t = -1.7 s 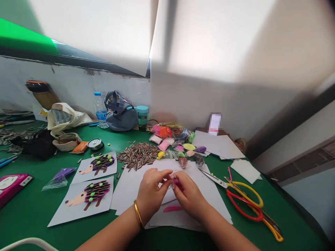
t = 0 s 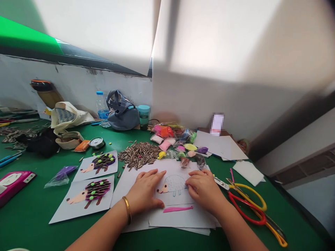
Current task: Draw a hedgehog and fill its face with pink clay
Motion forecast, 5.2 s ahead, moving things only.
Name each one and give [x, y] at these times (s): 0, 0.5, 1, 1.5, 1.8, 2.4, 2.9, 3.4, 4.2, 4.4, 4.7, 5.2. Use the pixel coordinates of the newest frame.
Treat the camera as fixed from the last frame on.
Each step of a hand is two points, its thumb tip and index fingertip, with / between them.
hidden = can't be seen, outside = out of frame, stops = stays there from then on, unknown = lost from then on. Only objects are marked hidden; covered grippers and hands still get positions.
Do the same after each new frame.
bag of brown clay: [185, 162] [184, 163] [183, 165] [171, 179] [168, 181] [167, 182] [168, 184] [167, 183] [169, 184] [169, 184] [168, 185] [171, 186]
card with hedgehog outline: [175, 188] [175, 188] [175, 187] [167, 196] stops
left hand: [164, 205]/[166, 172] [163, 202]/[166, 172] [165, 194]/[166, 171] [161, 180]/[166, 174] [164, 183]/[166, 181] [164, 182]/[165, 180] [166, 186]/[166, 185] [167, 185]/[165, 184] [163, 186]/[165, 186] [165, 186]/[166, 184] [169, 191]/[170, 183] [169, 187]/[171, 184]
right hand: [191, 184]/[186, 186] [196, 167]/[185, 159] [183, 169]/[181, 166] [172, 184]/[168, 178] [170, 184]/[166, 182] [170, 186]/[168, 182] [172, 187]/[170, 188] [171, 185]/[169, 184] [173, 190]/[175, 192] [170, 188]/[173, 192] [172, 186]/[173, 192] [171, 183]/[171, 193]

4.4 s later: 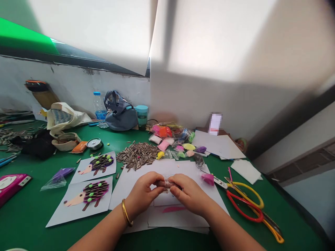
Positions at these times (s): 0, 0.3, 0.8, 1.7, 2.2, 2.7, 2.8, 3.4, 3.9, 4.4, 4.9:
bag of brown clay: [167, 184] [166, 185] [169, 186] [171, 185] [170, 184] [173, 180] [175, 182] [172, 185] [168, 187] [170, 185] [175, 180]
left hand: [164, 187]/[164, 184] [168, 191]/[168, 183] [167, 187]/[170, 184] [169, 189]/[172, 184] [167, 187]/[167, 183] [157, 178]/[159, 169] [159, 178]/[165, 173] [164, 183]/[168, 180] [167, 188]/[172, 193] [164, 183]/[166, 182] [163, 181]/[164, 176]
right hand: [169, 188]/[172, 192] [170, 186]/[172, 192] [169, 183]/[170, 193] [168, 187]/[166, 187] [169, 184]/[169, 185] [173, 174]/[169, 179] [176, 173]/[170, 181] [164, 194]/[165, 176] [163, 194]/[160, 182] [170, 184]/[167, 186] [170, 182]/[168, 175]

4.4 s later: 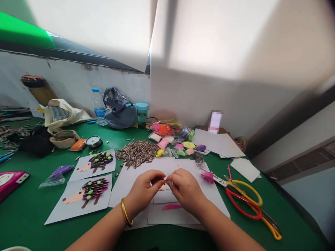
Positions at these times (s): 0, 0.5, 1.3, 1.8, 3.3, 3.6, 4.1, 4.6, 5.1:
bag of brown clay: [170, 183] [175, 178] [173, 180] [174, 181] [185, 167] [187, 165] [190, 163] stops
left hand: [164, 181]/[166, 180] [163, 178]/[164, 174] [164, 183]/[172, 174] [165, 185]/[175, 178] [165, 178]/[162, 175] [165, 179]/[164, 170] [164, 174]/[160, 168] [164, 174]/[163, 171] [160, 171]/[159, 168]
right hand: [170, 182]/[166, 184] [170, 179]/[168, 173] [167, 186]/[166, 176] [166, 187]/[166, 167] [174, 181]/[168, 175] [181, 175]/[174, 167] [194, 163]/[191, 159] [179, 163]/[180, 167] [185, 159]/[182, 157]

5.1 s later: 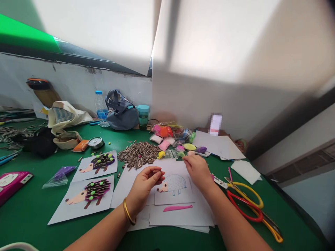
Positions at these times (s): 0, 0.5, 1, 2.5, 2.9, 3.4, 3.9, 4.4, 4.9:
bag of black clay: [198, 158] [196, 157] [190, 156] [191, 157] [190, 157] [191, 158] [190, 159] [197, 164] [203, 165]
right hand: [186, 160]/[183, 159] [200, 154]/[198, 151] [191, 155]/[190, 156] [191, 155]/[191, 157] [191, 156]/[191, 157] [191, 156]/[190, 160] [191, 160]/[190, 161] [191, 160]/[189, 162] [177, 174]/[172, 170]

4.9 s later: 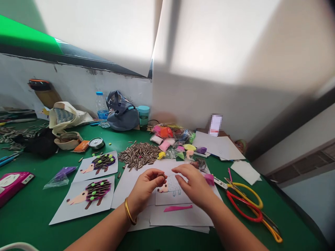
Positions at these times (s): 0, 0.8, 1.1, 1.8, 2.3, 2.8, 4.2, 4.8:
small piece of brown clay: [164, 181] hidden hidden hidden [150, 187] [146, 185] hidden hidden
pink plastic clay knife: [178, 208] [178, 208] [178, 208] [178, 208] [178, 208] [174, 209] [197, 182] [197, 182]
white backing sheet of paper: [181, 214] [181, 214] [181, 214] [181, 214] [181, 214] [181, 214] [166, 211] [171, 214]
left hand: [165, 177]/[164, 174] [183, 180]/[191, 179] unknown

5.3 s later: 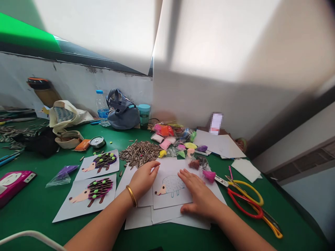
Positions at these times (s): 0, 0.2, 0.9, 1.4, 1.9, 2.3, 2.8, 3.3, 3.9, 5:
small piece of brown clay: hidden hidden [158, 188] [174, 181] [176, 182] [174, 182] [173, 183] [175, 179] stops
left hand: [160, 168]/[161, 165] [161, 170]/[162, 167] [151, 159]/[161, 161] [175, 177]/[177, 178] [177, 182]/[176, 186] [176, 180]/[176, 182] [176, 183]/[176, 180] [175, 182]/[175, 176] [173, 180]/[174, 180] [172, 178]/[174, 179]
right hand: [182, 209]/[178, 174] [180, 208]/[176, 177] [168, 196]/[165, 183] [174, 184]/[175, 181] [174, 187]/[171, 178] [173, 190]/[173, 172] [176, 185]/[176, 189] [175, 184]/[171, 183] [173, 185]/[170, 181] [174, 185]/[171, 185]

